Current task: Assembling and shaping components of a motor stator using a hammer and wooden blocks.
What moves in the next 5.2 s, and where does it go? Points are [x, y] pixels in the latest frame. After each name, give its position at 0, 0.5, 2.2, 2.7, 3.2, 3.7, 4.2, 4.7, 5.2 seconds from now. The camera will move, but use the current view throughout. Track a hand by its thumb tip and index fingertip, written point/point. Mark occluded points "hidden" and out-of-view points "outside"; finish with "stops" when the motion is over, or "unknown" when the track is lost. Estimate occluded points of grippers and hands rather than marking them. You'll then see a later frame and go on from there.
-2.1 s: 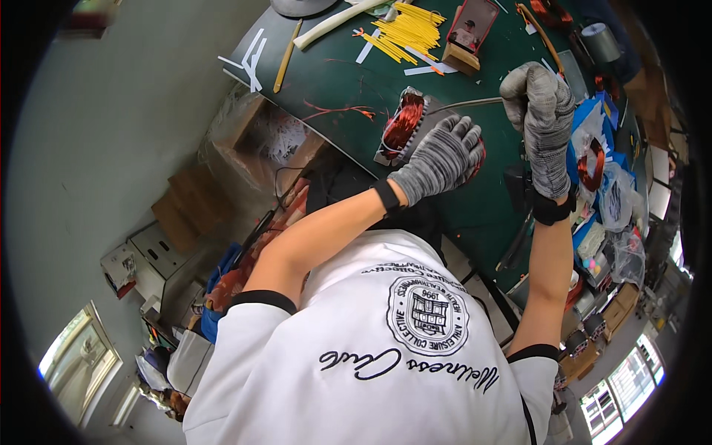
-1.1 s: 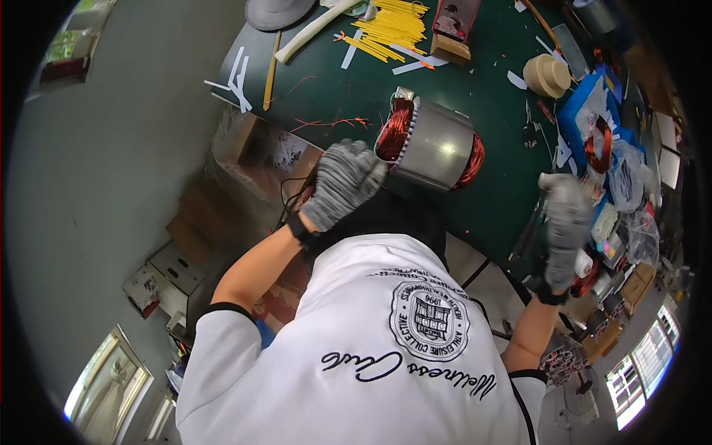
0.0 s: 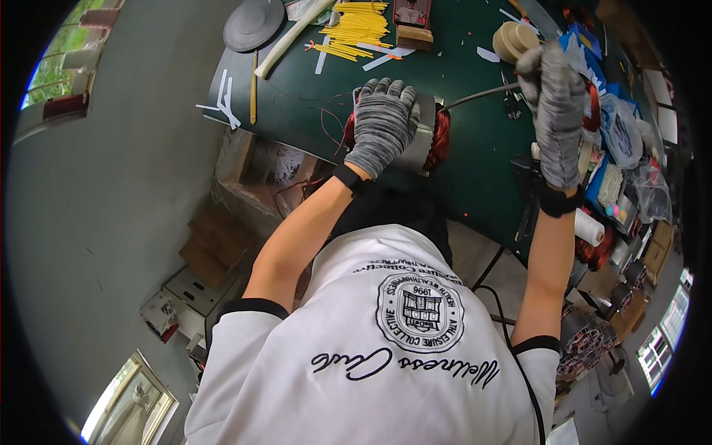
motor stator with copper windings: [409, 133] [408, 134] [401, 125] [404, 130] [396, 130] [395, 134] [386, 169] [386, 185] [399, 153]
thin metal rod tool: [483, 93] [469, 80] [388, 61] [487, 180] hidden hidden hidden hidden hidden
left hand: [410, 104]/[407, 89] [410, 109]/[408, 92] [450, 146]/[451, 121] [386, 122]/[386, 92] [358, 115]/[353, 99] [361, 115]/[376, 123] [349, 147]/[360, 158] [355, 165]/[365, 167] [372, 144]/[371, 149]
right hand: [551, 49]/[524, 71] [505, 18]/[488, 43] outside/[396, 6] [535, 199]/[524, 191] [503, 174]/[500, 167] [440, 136]/[429, 137] [426, 166]/[418, 177] [422, 179]/[414, 189] [452, 156]/[446, 164]

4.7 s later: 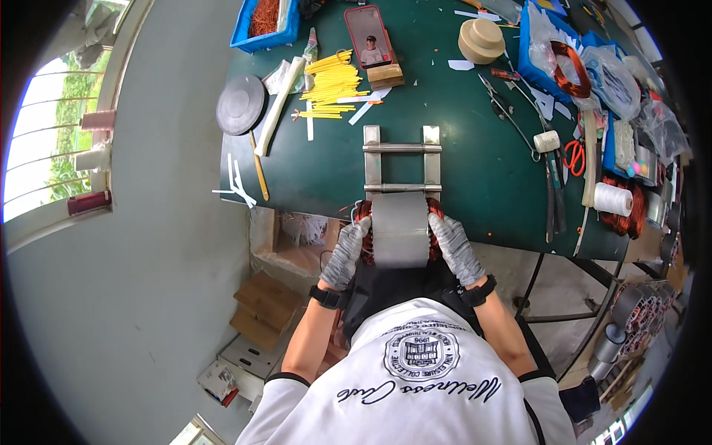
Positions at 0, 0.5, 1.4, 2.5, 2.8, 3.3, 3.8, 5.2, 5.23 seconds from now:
motor stator with copper windings: [399, 230] [404, 195] [402, 193] [411, 168] [418, 189] [413, 205] [421, 205] [419, 154] [419, 155]
metal roller stand: [402, 166] [402, 166] [486, 104] stops
long flat wooden stick: [590, 158] [590, 158] [590, 158] [592, 172] [540, 215] [451, 234] [485, 236] [453, 173] [460, 170]
left hand: [366, 219]/[376, 218] [377, 194]/[379, 198] [369, 181]/[375, 177] [412, 159]/[402, 133] [417, 214]/[415, 169] [416, 251]/[423, 212] [418, 247]/[425, 204] [420, 143]/[423, 119] [420, 139]/[423, 116]
right hand: [430, 215]/[427, 226] [454, 183]/[453, 191] [505, 139]/[509, 122] [570, 203]/[579, 199] [513, 249]/[545, 227] [450, 276]/[467, 245] [453, 284]/[466, 253] [453, 215]/[467, 186] [449, 214]/[461, 184]

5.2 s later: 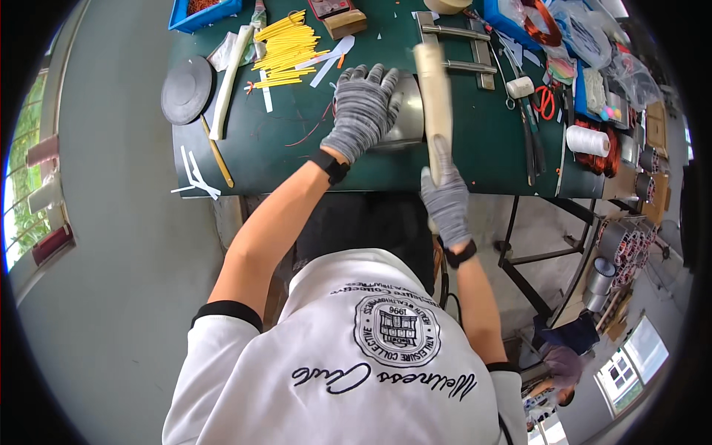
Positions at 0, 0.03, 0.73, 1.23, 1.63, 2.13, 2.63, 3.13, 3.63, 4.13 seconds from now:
motor stator with copper windings: [392, 109] [392, 110] [383, 94] [374, 142] [369, 133] [365, 124] [354, 151] [347, 142] [341, 135] [330, 125]
long flat wooden stick: [437, 125] [443, 121] [452, 108] [433, 152] [432, 119] [417, 124] [412, 134] [393, 104] [367, 111] [390, 85]
left hand: [392, 97]/[391, 72] [392, 93]/[391, 69] [349, 89]/[355, 100] [332, 135]/[356, 144] [322, 114]/[344, 122] [332, 138]/[348, 141] [304, 151]/[333, 153] [292, 136]/[322, 133] [283, 126]/[315, 125] [287, 125]/[303, 130]
right hand: [438, 168]/[450, 136] [433, 168]/[442, 135] [446, 151]/[455, 111] [440, 199]/[442, 162] [446, 169]/[440, 133] [434, 169]/[432, 129] [429, 185]/[429, 154] [432, 162]/[417, 126] [408, 156]/[391, 120] [396, 147]/[403, 106]

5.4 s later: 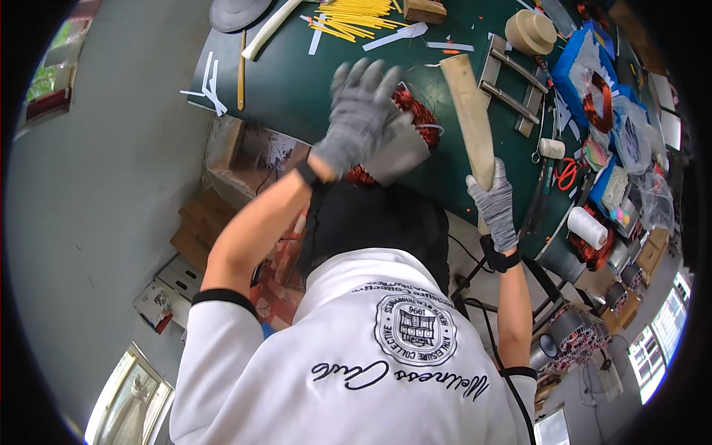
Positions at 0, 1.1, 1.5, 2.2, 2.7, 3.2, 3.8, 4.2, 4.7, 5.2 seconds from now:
motor stator with copper windings: [392, 139] [391, 137] [379, 116] [360, 106] [360, 123] [346, 115] [325, 95] [318, 86] [302, 73] [285, 62]
long flat wooden stick: [476, 136] [437, 126] [435, 79] [432, 39] [399, 71] [372, 71] [353, 50] [343, 18] [311, 31] [317, 6]
left hand: [410, 124]/[407, 81] [392, 161]/[376, 109] [378, 136]/[362, 93] [326, 126]/[344, 119] [313, 129]/[338, 123] [291, 110]/[324, 106] [276, 112]/[302, 102] [260, 96]/[290, 89] [267, 98]/[283, 93] [233, 74]/[256, 70]
right hand: [470, 179]/[482, 161] [455, 169]/[463, 136] [449, 128]/[452, 94] [439, 101]/[446, 61] [430, 113]/[417, 77] [406, 121]/[396, 83] [386, 96]/[375, 60] [381, 62]/[368, 24] [354, 66]/[341, 28] [342, 57]/[339, 17]

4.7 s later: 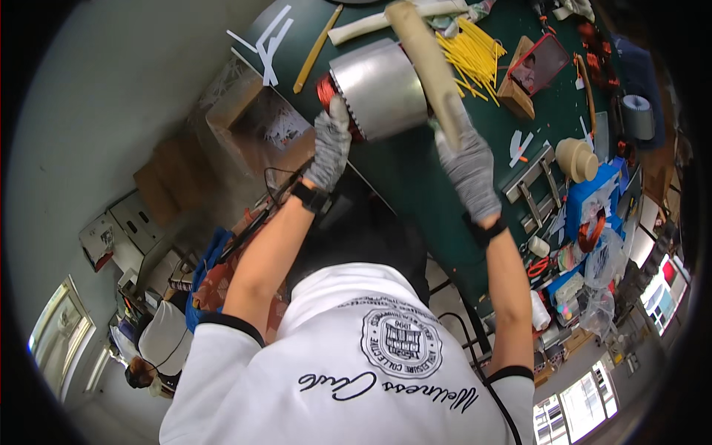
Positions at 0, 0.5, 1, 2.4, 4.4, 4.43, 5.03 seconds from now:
motor stator with copper windings: [377, 90] [367, 71] [373, 98] [475, 262] [474, 247] stops
long flat wooden stick: [434, 76] [449, 51] [481, 81] [482, 102] stops
round grey disc: hidden outside outside outside [435, 183] [439, 187] [453, 195]
left hand: [332, 98]/[344, 96] [308, 51]/[331, 59] [337, 112]/[343, 107] [477, 249]/[470, 249] [392, 137]/[389, 131] [399, 141]/[395, 135] [416, 179]/[421, 138]
right hand: [446, 129]/[461, 93] [435, 110]/[458, 74] [479, 119]/[497, 98] [493, 278]/[483, 266] [495, 269]/[497, 258] [494, 268]/[496, 257] [479, 259]/[489, 245]

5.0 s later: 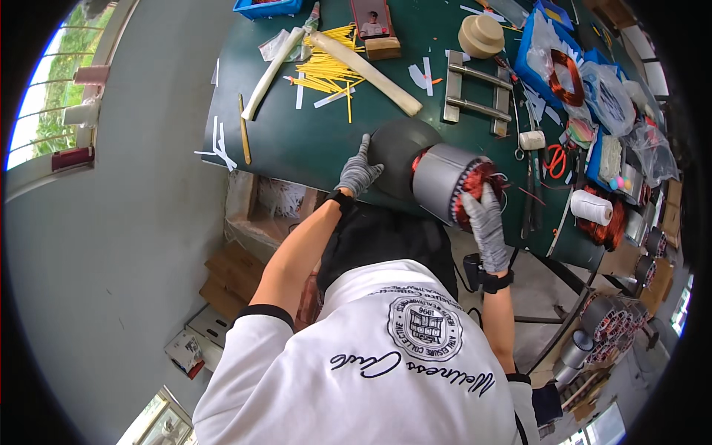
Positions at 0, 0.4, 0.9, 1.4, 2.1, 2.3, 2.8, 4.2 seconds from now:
motor stator with copper windings: [453, 185] [430, 169] [464, 173] [499, 179] [503, 182] stops
round grey disc: [400, 156] [394, 153] [402, 160] [401, 162] [397, 160] [394, 159] [392, 158] [384, 154]
left hand: [379, 168]/[362, 135] [379, 172]/[368, 139] [376, 170]/[365, 137] [373, 171]/[360, 140] [398, 159]/[362, 128] [398, 160]/[361, 128] [399, 157]/[363, 127] [472, 169]/[473, 168]
right hand: [462, 192]/[472, 175] [408, 163]/[424, 155] [499, 169]/[492, 162] [541, 180]/[530, 172] [428, 210]/[435, 192] [423, 197]/[434, 173] [429, 197]/[434, 173] [531, 214]/[524, 207]

